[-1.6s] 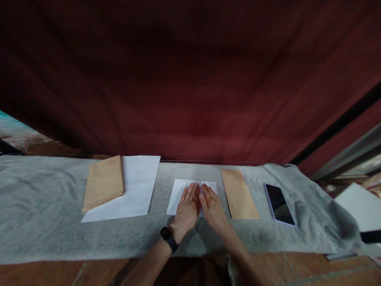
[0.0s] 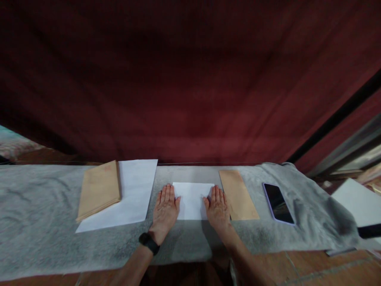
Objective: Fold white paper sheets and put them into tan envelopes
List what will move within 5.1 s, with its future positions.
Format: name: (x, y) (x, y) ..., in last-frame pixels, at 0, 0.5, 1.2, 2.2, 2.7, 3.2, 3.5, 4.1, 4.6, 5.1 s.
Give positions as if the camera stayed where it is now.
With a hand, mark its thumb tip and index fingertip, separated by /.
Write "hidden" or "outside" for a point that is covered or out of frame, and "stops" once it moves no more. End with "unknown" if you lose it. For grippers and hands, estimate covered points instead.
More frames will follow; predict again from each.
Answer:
folded white paper sheet: (192, 201) (192, 201) (193, 201) (193, 201) (191, 202) (187, 193) (197, 180) (192, 200) (190, 206) (190, 206)
left hand: (177, 198)/(172, 187) (190, 210)/(192, 195) (176, 206)/(172, 193) (182, 195)/(178, 184) (173, 195)/(167, 188) (173, 189)/(170, 186) (174, 182)/(178, 181) (177, 203)/(176, 186) (169, 207)/(174, 192) (193, 206)/(192, 194)
right hand: (206, 199)/(214, 187) (194, 208)/(196, 195) (205, 208)/(212, 193) (203, 196)/(208, 184) (206, 199)/(212, 187) (191, 211)/(195, 189) (205, 193)/(202, 181) (216, 193)/(219, 186) (217, 204)/(212, 194) (206, 197)/(204, 191)

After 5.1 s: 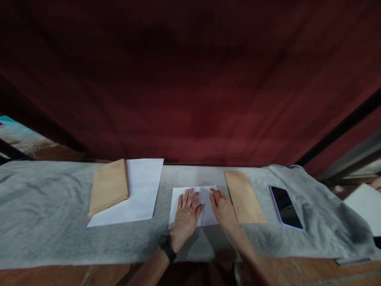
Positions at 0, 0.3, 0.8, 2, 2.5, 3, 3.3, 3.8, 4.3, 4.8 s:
left hand: (199, 206)/(198, 194) (195, 209)/(198, 194) (188, 205)/(185, 191) (192, 219)/(191, 202) (181, 217)/(177, 200) (195, 205)/(196, 192) (192, 202)/(195, 188) (185, 201)/(181, 190) (182, 204)/(174, 189) (197, 220)/(197, 202)
right hand: (212, 197)/(210, 191) (197, 204)/(196, 192) (202, 202)/(205, 189) (201, 218)/(203, 201) (210, 216)/(215, 199) (199, 202)/(199, 191) (197, 201)/(199, 189) (206, 200)/(211, 187) (211, 204)/(218, 189) (202, 214)/(201, 198)

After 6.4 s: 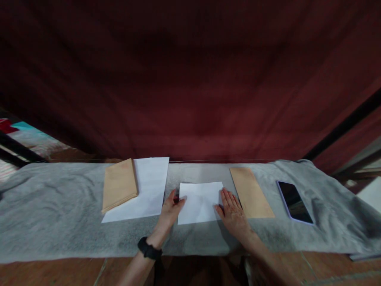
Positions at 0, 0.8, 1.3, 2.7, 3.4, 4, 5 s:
folded white paper sheet: (201, 202) (204, 199) (214, 185) (202, 203) stops
left hand: (186, 198)/(177, 190) (190, 200)/(188, 196) (192, 194)/(189, 185) (208, 210)/(202, 194) (203, 209)/(199, 195) (196, 206)/(193, 191) (191, 204)/(185, 191)
right hand: (217, 207)/(222, 191) (213, 215)/(203, 199) (228, 189)/(219, 187) (223, 210)/(225, 215) (222, 195)/(218, 196) (208, 199)/(208, 187) (222, 197)/(223, 197)

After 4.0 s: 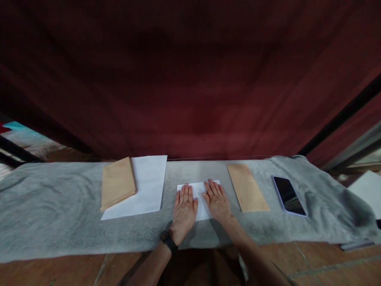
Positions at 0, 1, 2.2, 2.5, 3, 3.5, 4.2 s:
left hand: (194, 201)/(191, 188) (189, 200)/(183, 187) (181, 196)/(177, 184) (182, 204)/(185, 191) (203, 206)/(203, 191) (204, 209)/(197, 192) (204, 209)/(197, 195)
right hand: (205, 195)/(206, 184) (220, 193)/(220, 193) (222, 196)/(219, 196) (226, 197)/(223, 194) (204, 198)/(201, 189) (212, 198)/(212, 185) (210, 199)/(208, 185)

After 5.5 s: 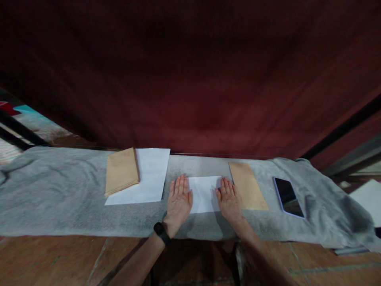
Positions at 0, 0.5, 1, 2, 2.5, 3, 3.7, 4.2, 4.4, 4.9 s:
folded white paper sheet: (203, 195) (203, 194) (203, 194) (203, 194) (201, 194) (199, 198) (203, 185) (207, 190) (207, 192) (208, 194)
left hand: (189, 193)/(187, 179) (202, 195)/(202, 183) (201, 199)/(197, 184) (197, 207)/(195, 191) (189, 185)/(190, 176) (184, 188)/(183, 190) (179, 194)/(182, 186) (192, 194)/(188, 202) (192, 197)/(189, 204) (201, 196)/(201, 189)
right hand: (217, 192)/(221, 180) (206, 192)/(206, 181) (214, 194)/(217, 181) (208, 207)/(209, 191) (211, 205)/(213, 190) (223, 202)/(217, 188) (217, 196)/(211, 194) (221, 196)/(221, 200) (222, 199)/(222, 199) (219, 200)/(217, 186)

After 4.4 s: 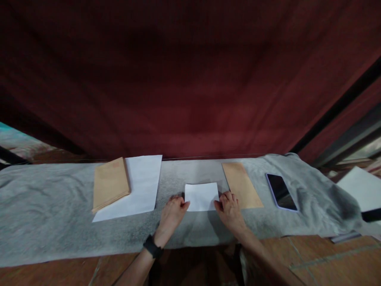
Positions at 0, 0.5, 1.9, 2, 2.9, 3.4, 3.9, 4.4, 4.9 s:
left hand: (187, 203)/(184, 211) (195, 201)/(196, 194) (198, 207)/(198, 193) (198, 206)/(199, 192) (213, 207)/(217, 196) (216, 200)/(219, 190) (201, 209)/(203, 194) (191, 216)/(191, 203) (193, 200)/(194, 200)
right hand: (217, 201)/(218, 202) (214, 203)/(211, 189) (206, 212)/(204, 197) (205, 213)/(206, 197) (205, 233)/(206, 214) (212, 225)/(207, 213) (216, 221)/(211, 210) (217, 218)/(215, 206) (219, 206)/(213, 200)

